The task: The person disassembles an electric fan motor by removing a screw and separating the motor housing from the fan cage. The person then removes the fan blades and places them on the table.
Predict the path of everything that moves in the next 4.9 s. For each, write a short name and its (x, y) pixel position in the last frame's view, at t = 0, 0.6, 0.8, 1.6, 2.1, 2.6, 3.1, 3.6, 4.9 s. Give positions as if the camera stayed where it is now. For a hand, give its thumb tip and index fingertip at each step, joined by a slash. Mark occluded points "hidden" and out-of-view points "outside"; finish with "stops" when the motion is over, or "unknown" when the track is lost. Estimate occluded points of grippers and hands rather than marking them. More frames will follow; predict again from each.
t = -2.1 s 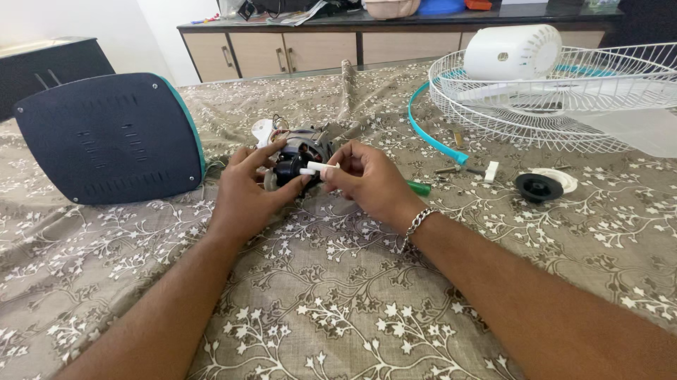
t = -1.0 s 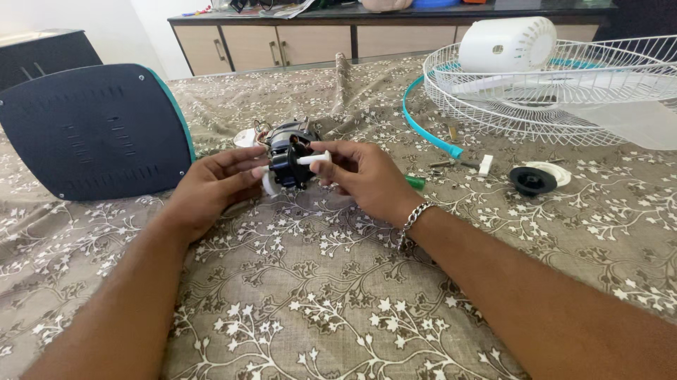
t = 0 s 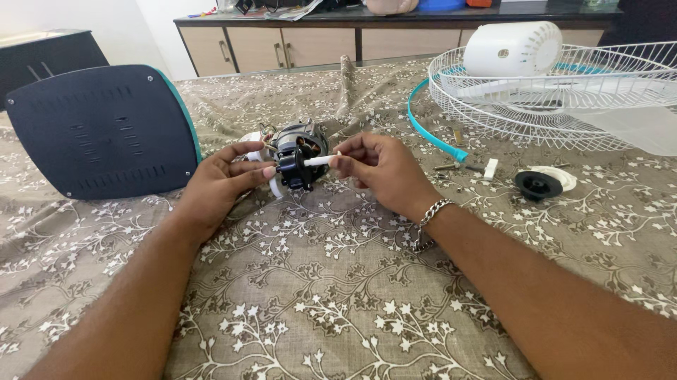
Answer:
left hand: (268, 172)/(266, 150) (265, 171)/(257, 151) (266, 171)/(256, 151) (265, 172)/(254, 152) (265, 175)/(254, 153) stops
right hand: (335, 163)/(337, 157) (336, 162)/(340, 158) (330, 164)/(325, 145) (332, 162)/(331, 160) (330, 169)/(323, 149) (338, 168)/(329, 156) (321, 169)/(316, 147) (331, 155)/(328, 144) (326, 169)/(317, 145)

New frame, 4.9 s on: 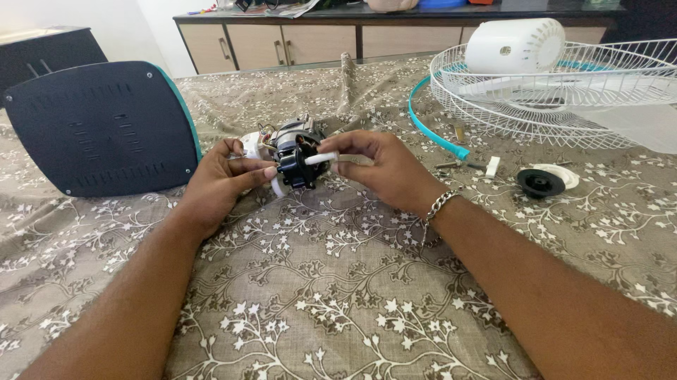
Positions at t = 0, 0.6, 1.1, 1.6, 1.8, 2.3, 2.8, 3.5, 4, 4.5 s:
fan motor with black gearbox and wires: (297, 153) (297, 154) (297, 153) (298, 153) (297, 153) (298, 152) (299, 152) (300, 151) (294, 150) (325, 147)
left hand: (265, 170)/(251, 154) (268, 170)/(248, 154) (268, 171)/(248, 153) (268, 170)/(247, 153) (268, 170)/(245, 154) (268, 165)/(249, 146) (268, 164)/(248, 147) (250, 169)/(227, 129) (272, 163)/(242, 119) (279, 169)/(235, 127)
right hand: (328, 167)/(319, 142) (330, 161)/(323, 151) (329, 163)/(323, 140) (333, 163)/(328, 153) (330, 163)/(321, 151) (329, 166)/(320, 155) (330, 167)/(322, 150) (402, 155)/(406, 158) (311, 181)/(312, 153) (362, 125)/(364, 128)

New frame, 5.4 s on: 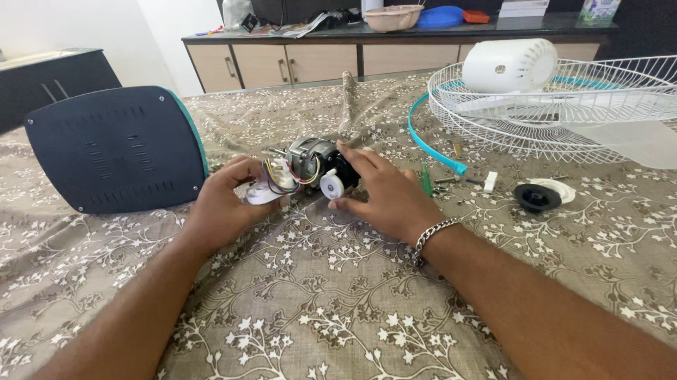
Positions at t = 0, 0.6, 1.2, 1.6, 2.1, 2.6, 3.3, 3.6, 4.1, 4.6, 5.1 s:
fan motor with black gearbox and wires: (320, 166) (318, 168) (319, 167) (338, 159) (340, 153) (339, 153) (335, 159) (334, 158) (332, 158) (342, 150) (340, 154)
white plastic neck bracket: (266, 188) (273, 216) (273, 208) (307, 174) (331, 177) (328, 189) (301, 183) (297, 192) (294, 194) (302, 181) (295, 178)
left hand: (282, 205)/(268, 188) (282, 197)/(273, 196) (269, 189)/(256, 169) (283, 170)/(282, 170) (317, 182)/(314, 164) (321, 194)/(309, 178) (295, 155)/(301, 164) (300, 154)/(304, 170) (306, 149)/(306, 159) (314, 143)/(314, 156) (296, 147)/(302, 155)
right hand: (331, 208)/(341, 143) (333, 216)/(335, 150) (329, 202)/(337, 148) (357, 168)/(365, 142) (366, 161)/(376, 157) (360, 171)/(382, 153) (347, 183)/(379, 142) (344, 190)/(368, 143) (340, 196)/(356, 142) (343, 190)/(368, 137) (341, 186)/(368, 145)

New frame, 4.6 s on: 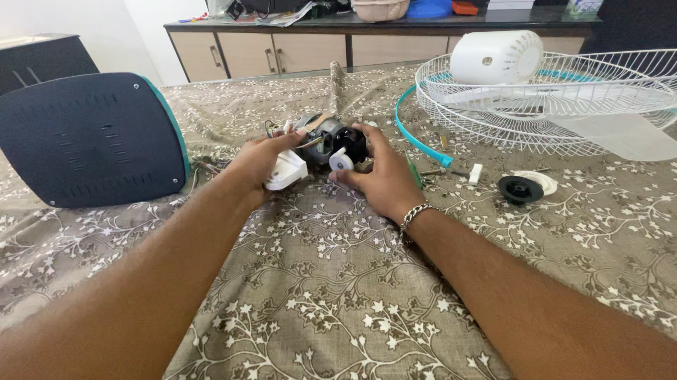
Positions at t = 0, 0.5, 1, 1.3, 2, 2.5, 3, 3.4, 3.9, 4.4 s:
fan motor with black gearbox and wires: (329, 140) (326, 145) (318, 149) (319, 148) (316, 150) (320, 149) (337, 146) stops
white plastic neck bracket: (286, 170) (279, 167) (261, 156) (264, 154) (267, 156) (264, 156) (280, 151) (286, 150) (282, 153) (280, 156)
left hand: (300, 133)/(300, 146) (282, 137)/(288, 145) (249, 143)/(261, 154) (254, 143)/(262, 149) (253, 156)/(253, 147) (255, 150)/(261, 142) (282, 161)/(270, 136) (286, 161)/(275, 139) (286, 164)/(266, 134) (288, 173)/(265, 133)
right hand: (329, 181)/(355, 127) (327, 177)/(355, 136) (337, 159)/(359, 133) (357, 147)/(361, 147) (346, 153)/(355, 160) (354, 151)/(358, 157) (372, 143)/(376, 138) (336, 162)/(368, 141) (332, 166)/(368, 144) (332, 168)/(366, 146)

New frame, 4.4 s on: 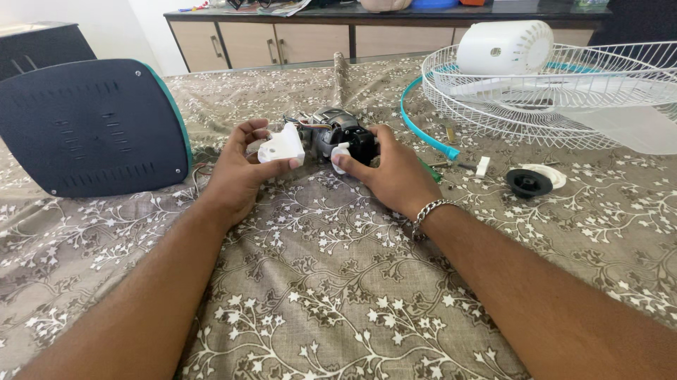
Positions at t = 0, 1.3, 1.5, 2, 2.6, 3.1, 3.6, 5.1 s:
fan motor with black gearbox and wires: (342, 136) (333, 138) (332, 136) (334, 136) (348, 135) (352, 127) (344, 137) (345, 138)
white plastic neck bracket: (282, 148) (280, 169) (278, 167) (278, 167) (290, 134) (309, 105) (281, 152) (290, 144)
left hand: (290, 165)/(267, 124) (283, 139)/(263, 127) (250, 164)/(248, 143) (257, 163)/(250, 164) (270, 132)/(268, 131) (332, 148)/(327, 161) (301, 83)/(297, 94) (305, 88)/(311, 87)
right hand: (336, 160)/(370, 138) (326, 167)/(362, 135) (326, 167)/(362, 133) (327, 167)/(362, 133) (352, 148)/(380, 146) (357, 134)/(384, 144) (342, 161)/(379, 138) (345, 158)/(377, 140)

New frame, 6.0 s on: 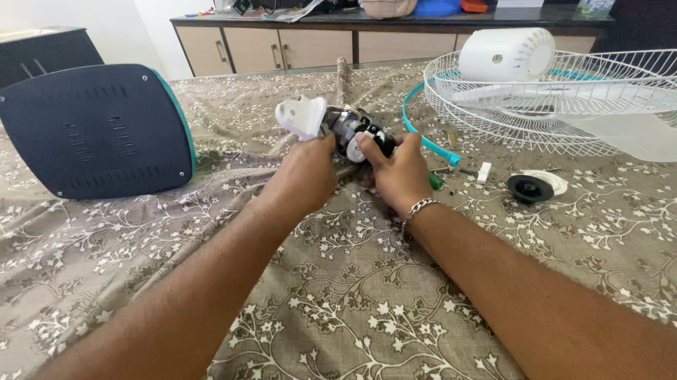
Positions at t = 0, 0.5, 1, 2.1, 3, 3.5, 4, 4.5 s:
fan motor with black gearbox and wires: (354, 133) (345, 144) (357, 139) (336, 147) (333, 147) stops
white plastic neck bracket: (301, 116) (285, 158) (305, 122) (273, 169) stops
left hand: (324, 165)/(331, 150) (300, 112)/(306, 107) (294, 136)/(297, 143) (302, 160)/(307, 163) (297, 133)/(297, 126) (294, 147)/(264, 130) (297, 162)/(295, 139) (286, 156)/(294, 141)
right hand: (354, 137)/(392, 143) (343, 160)/(378, 144) (364, 139)/(389, 142) (327, 173)/(369, 145) (320, 176)/(362, 148) stops

